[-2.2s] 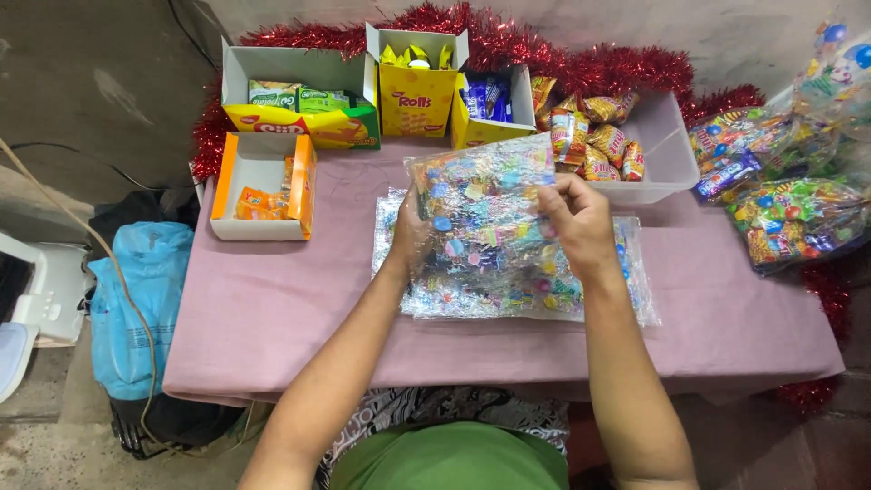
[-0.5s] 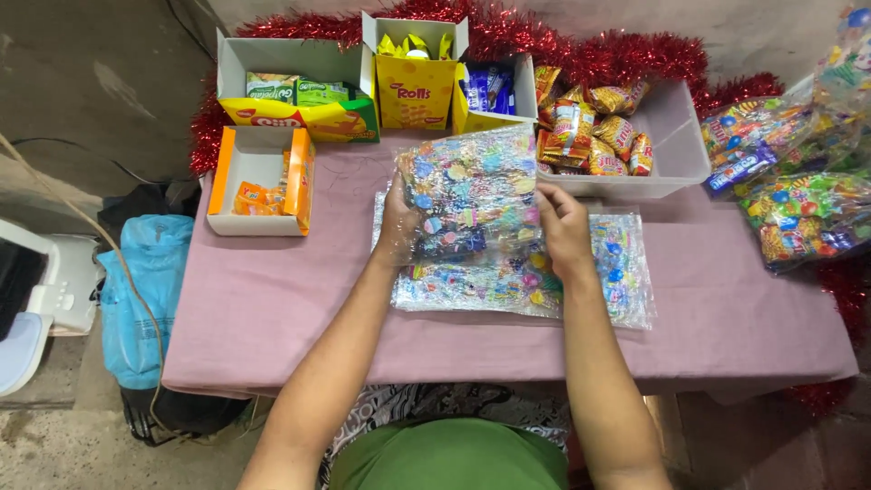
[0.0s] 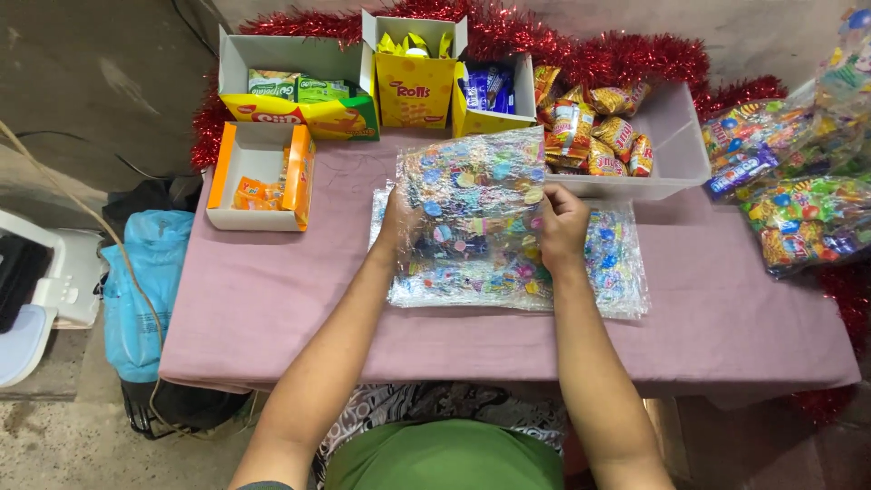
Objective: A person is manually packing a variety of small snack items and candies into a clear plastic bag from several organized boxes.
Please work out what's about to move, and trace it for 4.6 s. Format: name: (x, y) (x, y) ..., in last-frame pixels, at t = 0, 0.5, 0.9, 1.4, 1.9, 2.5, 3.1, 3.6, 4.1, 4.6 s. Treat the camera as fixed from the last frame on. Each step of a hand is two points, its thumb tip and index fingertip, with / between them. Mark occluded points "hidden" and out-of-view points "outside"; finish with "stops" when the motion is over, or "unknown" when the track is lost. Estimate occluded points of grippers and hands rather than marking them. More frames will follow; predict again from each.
clear printed plastic bag with snacks: (471, 201) (469, 202) (474, 212) (474, 225) (476, 223) (476, 216) (470, 204) stops
left hand: (451, 193)/(434, 163) (433, 186)/(432, 170) (438, 196)/(439, 181) (444, 204)/(438, 194) (449, 211)/(443, 193) (447, 201)/(436, 198) (426, 176)/(429, 171) (426, 181)/(419, 167) (427, 171)/(423, 163) (421, 174)/(417, 159)
right hand: (538, 188)/(530, 196) (535, 189)/(535, 183) (542, 187)/(537, 191) (545, 188)/(544, 182) (550, 187)/(553, 174) (540, 187)/(539, 199) (537, 192)/(533, 203) (538, 209)/(537, 202) (536, 206)/(542, 191) (526, 215)/(535, 197)

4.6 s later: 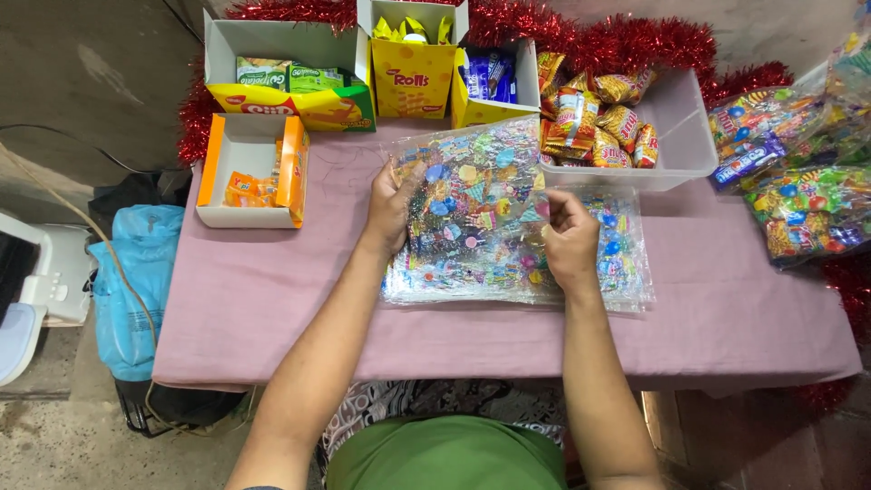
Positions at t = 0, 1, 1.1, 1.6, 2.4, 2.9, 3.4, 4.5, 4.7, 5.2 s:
clear printed plastic bag with snacks: (474, 193) (486, 209) (485, 210) (485, 203) (483, 205) (483, 199) (477, 194) (483, 207) (487, 207) (491, 200)
left hand: (421, 168)/(417, 152) (424, 170)/(433, 161) (426, 170)/(435, 161) (425, 166)/(431, 164) (414, 162)/(424, 159) (408, 159)/(416, 153) (404, 158)/(412, 152) (420, 163)/(430, 163) stops
right hand: (530, 210)/(539, 191) (555, 168)/(548, 149) (554, 160)/(544, 152) (545, 153)/(551, 166) (546, 201)/(547, 190) (551, 217)/(557, 196) (550, 198)/(547, 183) (560, 171)/(552, 158) (562, 163)/(553, 155) (581, 150)/(575, 151)

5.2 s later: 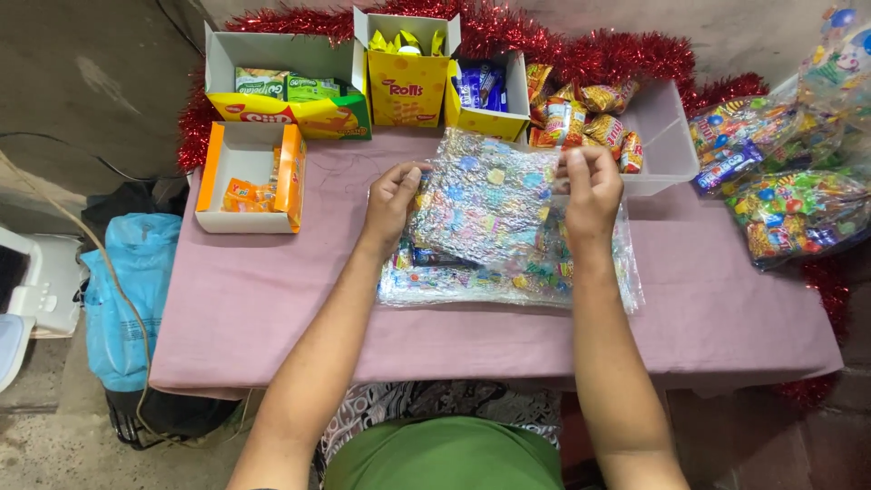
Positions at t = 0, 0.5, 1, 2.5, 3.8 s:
left hand: (418, 169)/(429, 165) (415, 165)/(427, 160) (405, 165)/(418, 160) (436, 186)/(416, 147) (438, 189)/(423, 150)
right hand: (568, 154)/(562, 155) (542, 173)/(544, 179) (545, 199)/(556, 169) (555, 194)/(548, 185) (569, 175)/(556, 153)

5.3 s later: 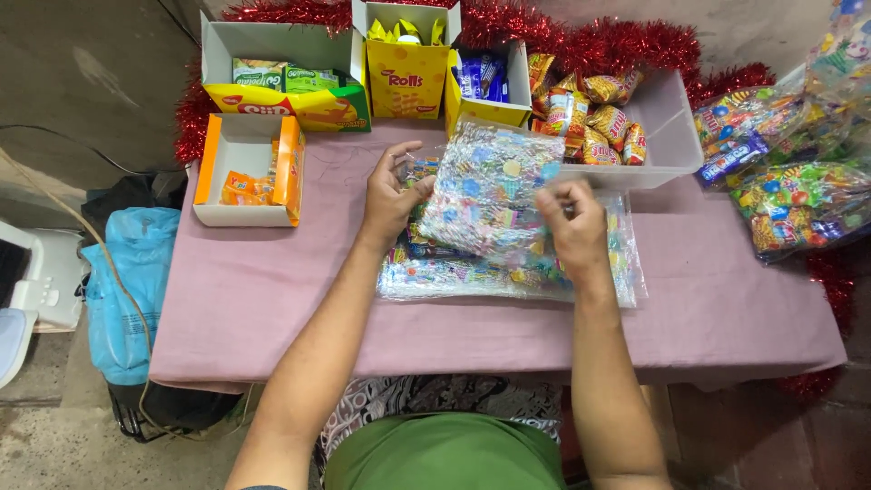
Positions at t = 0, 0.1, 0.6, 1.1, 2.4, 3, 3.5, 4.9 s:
left hand: (435, 176)/(417, 140) (432, 174)/(414, 139) (431, 170)/(413, 136) (422, 168)/(404, 139) (437, 183)/(423, 143) (438, 182)/(421, 139) (435, 182)/(417, 140) (432, 152)/(423, 113)
right hand: (545, 189)/(544, 203) (543, 197)/(543, 214) (540, 216)/(544, 212) (549, 218)/(543, 228) (567, 154)/(558, 134) (581, 141)/(581, 144) (566, 159)/(563, 168) (519, 216)/(521, 223)

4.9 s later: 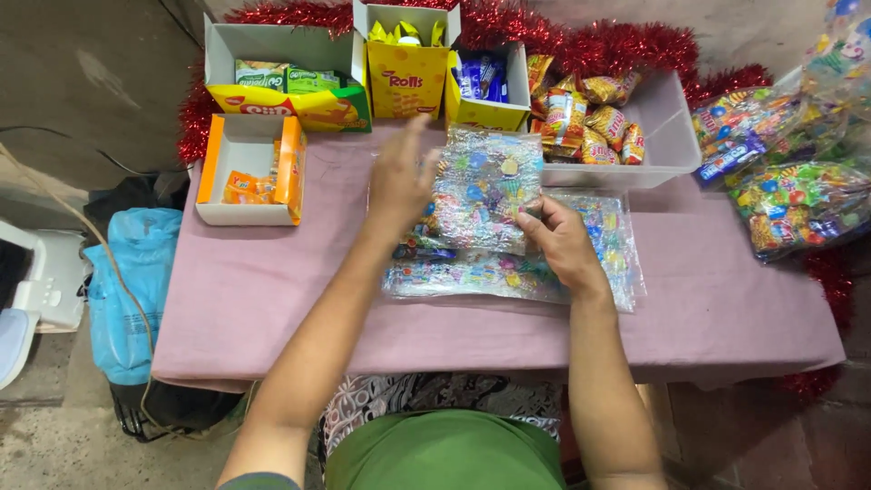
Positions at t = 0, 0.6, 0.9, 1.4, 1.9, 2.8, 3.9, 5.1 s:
clear printed plastic bag with snacks: (471, 195) (475, 199) (476, 199) (474, 198) (474, 203) (476, 210) (486, 207) (484, 204)
left hand: (433, 152)/(425, 115) (469, 176)/(444, 133) (464, 173)/(441, 133) (463, 175)/(442, 134) (466, 176)/(451, 137) (473, 190)/(464, 154) (476, 196)/(467, 157) (477, 192)/(457, 168)
right hand: (519, 216)/(521, 223) (525, 232)/(529, 234) (550, 225)/(541, 206) (549, 242)/(544, 192) (531, 194)/(535, 184) (544, 155)/(530, 135) (550, 143)/(552, 160) (530, 200)/(547, 206)

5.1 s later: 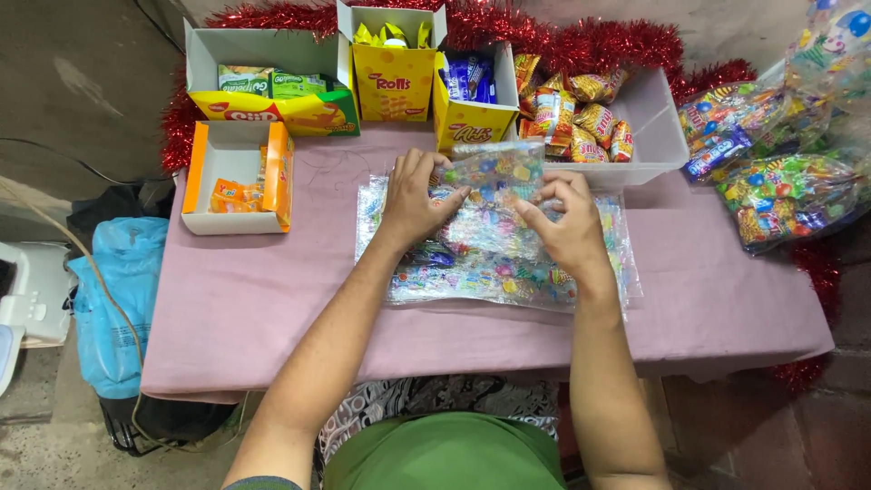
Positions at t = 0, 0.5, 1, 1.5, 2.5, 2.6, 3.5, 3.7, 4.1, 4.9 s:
right hand: (520, 200)/(537, 205) (534, 233)/(539, 236) (546, 226)/(545, 198) (544, 217)/(549, 189) (549, 150)/(542, 128) (545, 155)/(536, 129) (550, 139)/(551, 163) (560, 141)/(556, 176) (542, 203)/(555, 215) (555, 222)/(565, 212)

